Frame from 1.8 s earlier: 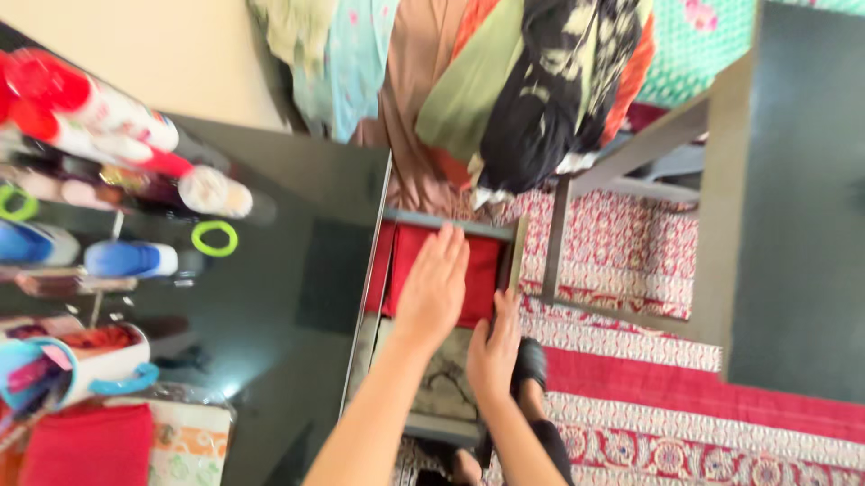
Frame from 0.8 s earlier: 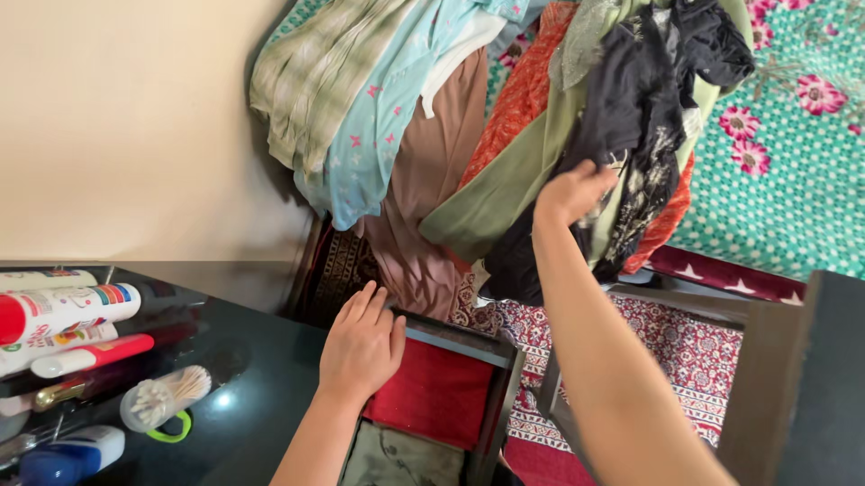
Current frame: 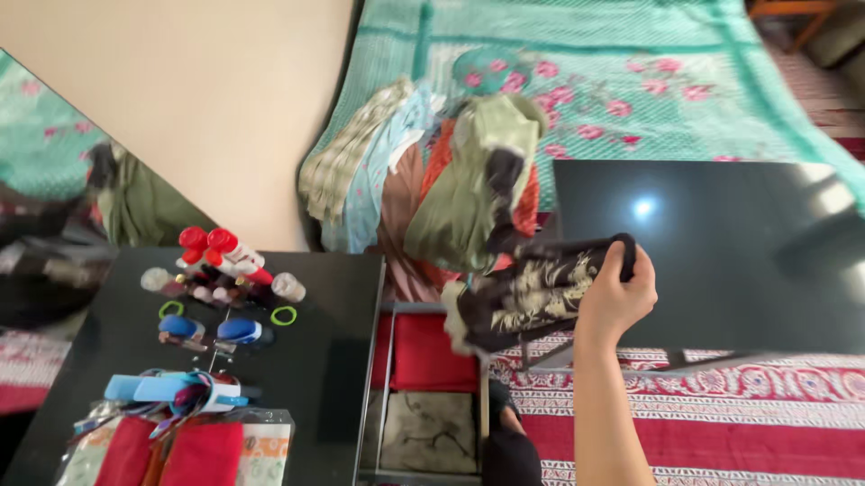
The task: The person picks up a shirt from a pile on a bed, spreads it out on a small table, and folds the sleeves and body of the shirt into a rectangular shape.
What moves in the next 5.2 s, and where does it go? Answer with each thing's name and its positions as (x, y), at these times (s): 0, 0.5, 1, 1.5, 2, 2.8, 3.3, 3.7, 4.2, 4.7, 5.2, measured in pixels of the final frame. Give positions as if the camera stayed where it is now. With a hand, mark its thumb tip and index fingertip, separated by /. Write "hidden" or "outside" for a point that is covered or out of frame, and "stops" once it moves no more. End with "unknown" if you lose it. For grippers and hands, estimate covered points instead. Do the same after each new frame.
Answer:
black floral-print shirt with white lace trim: (530, 290) (644, 430) outside outside (822, 97) (688, 155) (606, 185) (629, 185) (576, 198) (598, 190) (596, 193)
left hand: (472, 340)/(470, 328) (635, 444)/(617, 417) outside/(851, 473) (490, 357)/(480, 335) outside (379, 241)/(368, 257) (363, 306)/(371, 317) (417, 292)/(403, 305) (489, 303)/(475, 313) (631, 296)/(602, 305) (609, 288)/(597, 306)
right hand: (618, 244)/(619, 247) (720, 327)/(702, 310) outside outside outside outside (829, 284)/(817, 268) outside (745, 281)/(730, 278) (758, 271)/(736, 275) (752, 274)/(735, 272)

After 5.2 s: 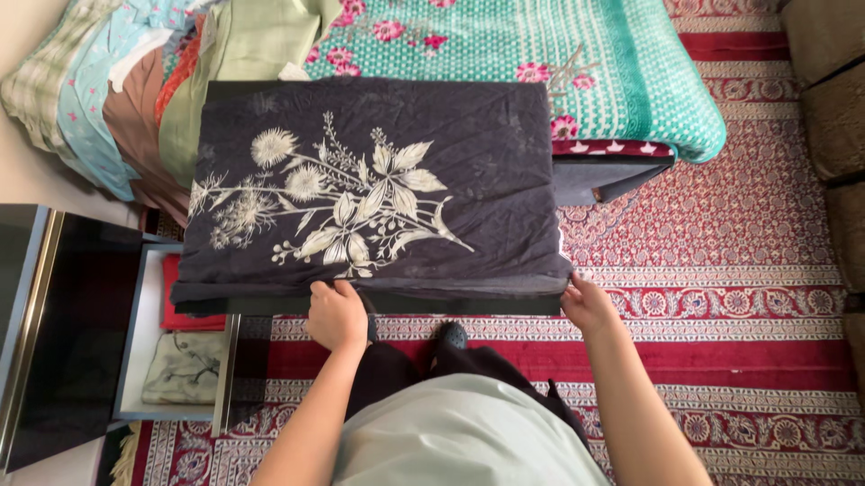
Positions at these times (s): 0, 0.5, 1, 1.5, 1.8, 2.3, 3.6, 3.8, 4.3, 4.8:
left hand: (339, 279)/(329, 294) (330, 300)/(341, 307) (326, 310)/(332, 311) (340, 319)/(342, 316) (338, 315)/(343, 311) (335, 312)/(337, 309) (332, 315)/(339, 309) (330, 314)/(337, 308) (342, 315)/(352, 313) (346, 315)/(356, 315)
right hand: (573, 273)/(558, 271) (583, 272)/(567, 274) (576, 274)/(552, 281) (600, 293)/(590, 286) (626, 286)/(613, 284) (618, 280)/(611, 281) (590, 281)/(577, 272) (611, 272)/(593, 257) (630, 284)/(614, 275) (602, 305)/(604, 304)

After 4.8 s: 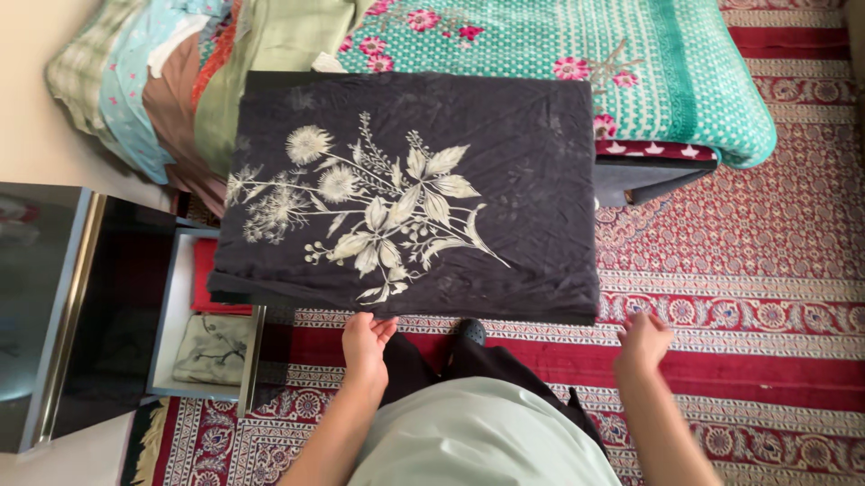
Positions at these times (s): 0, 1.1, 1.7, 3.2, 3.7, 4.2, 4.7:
black floral-print shirt with white lace trim: (412, 196) (450, 207) (433, 232) (436, 197) (450, 197) (402, 177) outside
left hand: (370, 308)/(379, 308) (246, 302)/(264, 301) (210, 319)/(236, 298) (245, 253)/(253, 248) (239, 268)/(237, 270) (148, 130)/(171, 125) outside
right hand: (628, 313)/(630, 312) (606, 307)/(591, 295) (646, 282)/(626, 270) (651, 287)/(638, 282) (678, 287)/(661, 280) (740, 187)/(716, 178) outside

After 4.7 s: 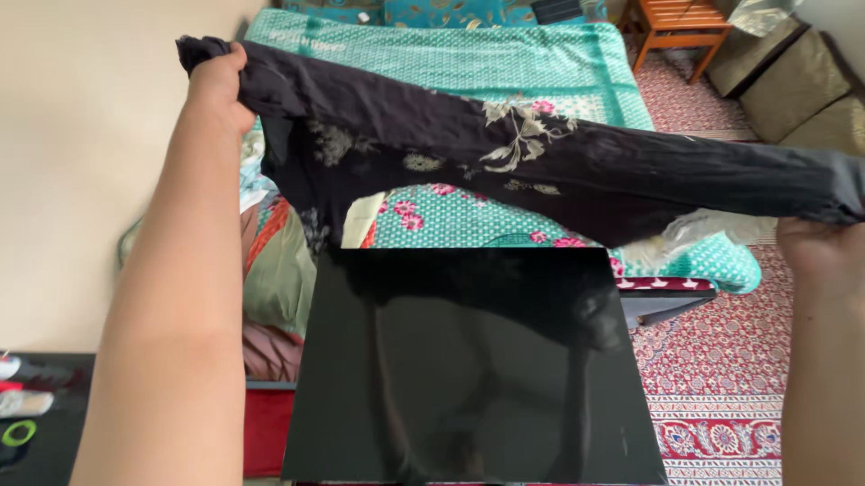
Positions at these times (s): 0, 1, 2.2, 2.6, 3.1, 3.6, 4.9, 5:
black floral-print shirt with white lace trim: (493, 149) (466, 331) (460, 382) (457, 386) (449, 375) (448, 357) stops
left hand: (234, 42)/(246, 43) (256, 372)/(249, 360) outside outside (172, 455)/(178, 454) (205, 404)/(211, 396) (206, 409)/(210, 402) (215, 408)/(199, 402)
right hand: (864, 184)/(847, 171) (724, 419)/(723, 402) (726, 477)/(712, 466) outside (779, 455)/(781, 457) (727, 383)/(717, 384) (649, 387)/(642, 381) (600, 416)/(599, 405)

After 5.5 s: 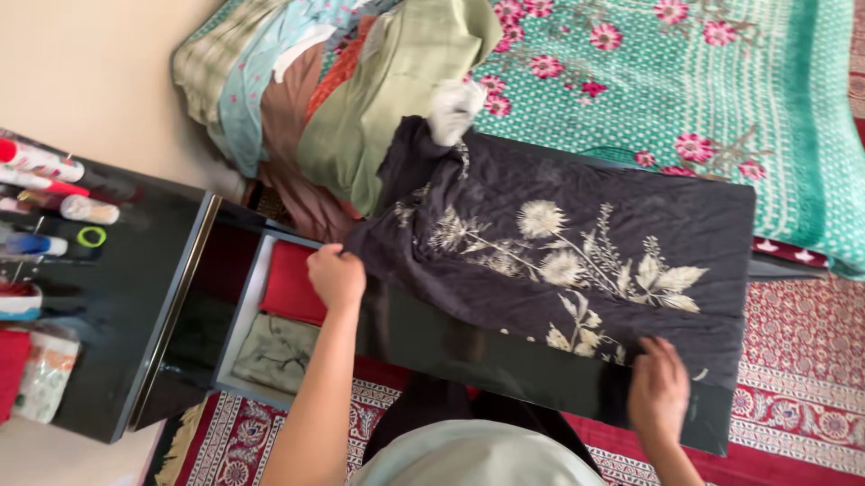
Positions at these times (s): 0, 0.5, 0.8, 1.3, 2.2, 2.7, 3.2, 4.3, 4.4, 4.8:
black floral-print shirt with white lace trim: (547, 250) (557, 242) (556, 248) (542, 280) (537, 274) (542, 262) (520, 269) (526, 270) (531, 269) (530, 263)
left hand: (351, 251)/(340, 244) (366, 241)/(365, 240) (349, 284)/(353, 282) (348, 334)/(339, 326) (351, 320)/(346, 314) (352, 323)/(349, 323) (351, 331)/(347, 332) (351, 324)/(348, 326) stops
right hand: (640, 360)/(643, 341) (663, 341)/(701, 329) (665, 346)/(704, 335) (662, 384)/(704, 365) (565, 345)/(573, 316) (451, 251)/(456, 233) (452, 158)/(460, 157) (555, 206)/(545, 195) (562, 221)/(552, 216) (531, 191)/(572, 191)

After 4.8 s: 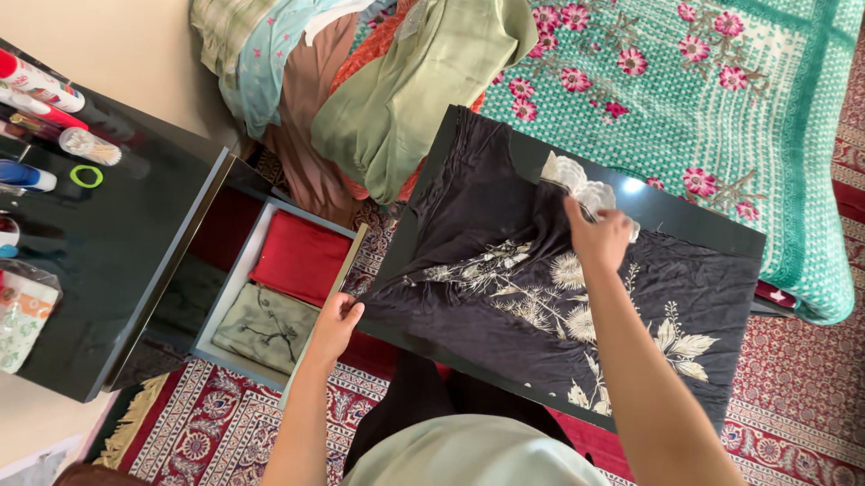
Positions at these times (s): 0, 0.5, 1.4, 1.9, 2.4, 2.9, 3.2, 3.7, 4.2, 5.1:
black floral-print shirt with white lace trim: (557, 277) (559, 278) (558, 280) (563, 281) (574, 286) (566, 287) (572, 290) (566, 283) stops
left hand: (361, 306)/(357, 305) (361, 306)/(356, 306) (357, 304)/(353, 303) (355, 301)/(349, 299) (352, 307)/(345, 297) (417, 365)/(425, 343) (417, 358)/(424, 344) (420, 348)/(426, 333) (411, 354)/(418, 337) (423, 341)/(418, 344)
right hand: (570, 205)/(608, 212) (566, 185)/(580, 177) (649, 280)/(641, 289) (674, 412)/(674, 413) (641, 421)/(653, 398) (642, 397)/(639, 387) (653, 392)/(650, 382) (647, 389)/(644, 378) (650, 391)/(647, 380) (644, 389)/(640, 379)

